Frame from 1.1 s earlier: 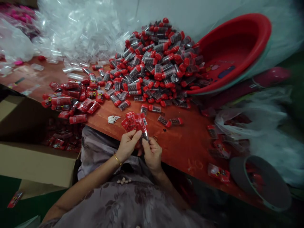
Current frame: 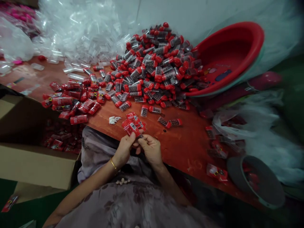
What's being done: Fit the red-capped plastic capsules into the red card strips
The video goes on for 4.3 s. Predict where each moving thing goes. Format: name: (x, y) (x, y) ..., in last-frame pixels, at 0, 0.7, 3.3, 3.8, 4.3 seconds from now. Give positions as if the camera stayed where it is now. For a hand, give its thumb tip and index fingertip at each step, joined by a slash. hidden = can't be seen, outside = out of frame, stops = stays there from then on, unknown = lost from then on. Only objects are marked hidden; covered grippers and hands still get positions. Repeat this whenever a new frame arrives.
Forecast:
red-capped plastic capsule: (138, 134) (50, 143) hidden hidden hidden
red printed sleeve: (133, 130) (49, 144) hidden hidden hidden
open cardboard box: (43, 143) (43, 143) (43, 143) (43, 143) (53, 151)
left hand: (136, 131)/(145, 134) (53, 141)/(67, 134) (111, 144)/(114, 140) outside outside
right hand: (137, 139)/(136, 142) (158, 122)/(161, 118) (120, 138)/(118, 141) (72, 158)/(79, 155) (72, 167)/(77, 156)

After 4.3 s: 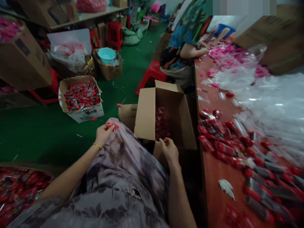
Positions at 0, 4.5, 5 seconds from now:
right hand: (161, 139)/(164, 139) outside outside

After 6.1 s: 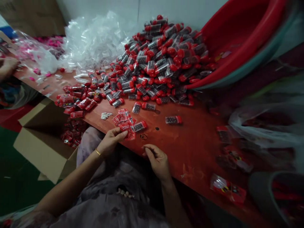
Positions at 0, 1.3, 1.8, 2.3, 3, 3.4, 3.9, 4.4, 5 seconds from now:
red-capped plastic capsule: (140, 127) (146, 143) (140, 149) (133, 145) (136, 141) (139, 140) (133, 131) (104, 112) hidden
red printed sleeve: (128, 131) (123, 126) (130, 133) (127, 133) (129, 130) (135, 128) (132, 126) (104, 112) hidden
left hand: (128, 132)/(129, 134) (122, 124)/(124, 129) (127, 130)/(131, 133) (124, 129)/(129, 132) (132, 135)/(135, 136) (135, 133)/(137, 138) (134, 132)/(134, 143) (105, 110)/(109, 115) (126, 118)/(129, 117)
right hand: (147, 148)/(143, 146) (146, 141)/(143, 142) (139, 146)/(136, 149) (134, 146)/(133, 148) (137, 143)/(134, 148) (136, 140)/(135, 142) (136, 137)/(138, 141) (130, 129)/(131, 135) (138, 131)/(137, 134)

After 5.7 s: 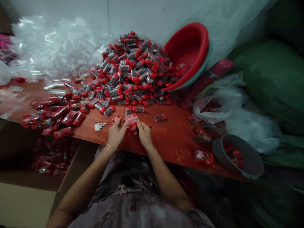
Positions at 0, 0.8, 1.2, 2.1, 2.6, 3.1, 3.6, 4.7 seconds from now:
red-capped plastic capsule: (160, 117) (160, 117) (160, 117) (160, 117) (162, 130) (158, 134) (149, 144) (135, 138)
red printed sleeve: hidden hidden hidden (140, 121) (139, 125) (136, 131) (138, 136) (129, 133)
red printed sleeve: (132, 119) (141, 113) (142, 113) (148, 117) (152, 119) stops
left hand: (128, 122)/(126, 119) (135, 117)/(133, 115) (133, 119)/(130, 112) (141, 117)/(139, 122) (139, 121)/(138, 125) (137, 125)/(137, 130) (140, 130)/(139, 134) (139, 135)/(142, 136)
right hand: (137, 121)/(135, 129) (145, 118)/(143, 126) (147, 116)/(146, 124) (148, 115)/(145, 121) (158, 132)/(164, 125) (157, 138)/(155, 136) (149, 148)/(146, 147) (132, 141)/(136, 144)

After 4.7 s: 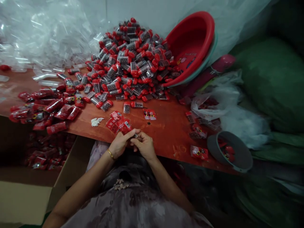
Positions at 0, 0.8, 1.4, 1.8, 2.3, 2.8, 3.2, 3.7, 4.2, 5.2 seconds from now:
red-capped plastic capsule: (133, 135) (104, 121) (86, 112) stops
red printed sleeve: (127, 129) (103, 119) (86, 112) stops
red-capped plastic capsule: (137, 104) (137, 104) (136, 105) (147, 116) (155, 129) (151, 129) (152, 137) (141, 145) (136, 139) (112, 129)
red printed sleeve: hidden hidden (129, 117) (127, 120) (136, 129) (132, 133) (133, 133) (134, 136) (132, 131) (110, 128)
red printed sleeve: (150, 115) (146, 114) (144, 114) stops
left hand: (137, 132)/(141, 132) (95, 110)/(102, 109) (128, 116)/(127, 121) (128, 119)/(128, 123) (142, 131)/(140, 134) (135, 131)/(132, 133) (135, 130)/(133, 133) (137, 133)/(135, 134) (137, 134)/(136, 134) (116, 124)/(118, 128)
right hand: (130, 138)/(134, 140) (148, 120)/(149, 115) (135, 108)/(137, 100) (146, 120)/(145, 114) (142, 131)/(140, 136) (148, 133)/(150, 123) (154, 139)/(150, 135) (143, 143)/(139, 143) (143, 138)/(139, 140) (121, 128)/(126, 130)

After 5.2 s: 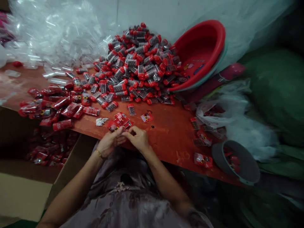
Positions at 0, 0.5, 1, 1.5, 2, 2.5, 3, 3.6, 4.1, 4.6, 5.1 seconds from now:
red-capped plastic capsule: (116, 130) (90, 113) stops
red printed sleeve: (114, 128) (90, 113) stops
red-capped plastic capsule: (132, 110) (136, 115) (151, 130) (151, 132) (150, 129) (149, 133) (154, 137) (149, 143) (150, 147) (146, 150) (144, 144)
red printed sleeve: (147, 117) (147, 117) (148, 115) (158, 116) (168, 136) (161, 131) (144, 131) (134, 134) (133, 136) (133, 138) (133, 133)
left hand: (121, 125)/(123, 129) (126, 115)/(125, 118) (147, 118)/(144, 116) (158, 115)/(153, 120) (152, 133)/(146, 130) (152, 133)/(149, 130) (148, 128)/(143, 130) (137, 128)/(134, 133) (139, 132)/(135, 136) (138, 134)/(135, 137) (141, 139)/(138, 136)
right hand: (125, 129)/(130, 132) (135, 118)/(136, 116) (157, 134)/(153, 130) (158, 130)/(156, 126) (172, 137)/(167, 143) (163, 135)/(158, 138) (152, 136)/(151, 133) (148, 147)/(149, 139) (148, 151)/(149, 143) (144, 155)/(145, 146) (140, 147)/(142, 139)

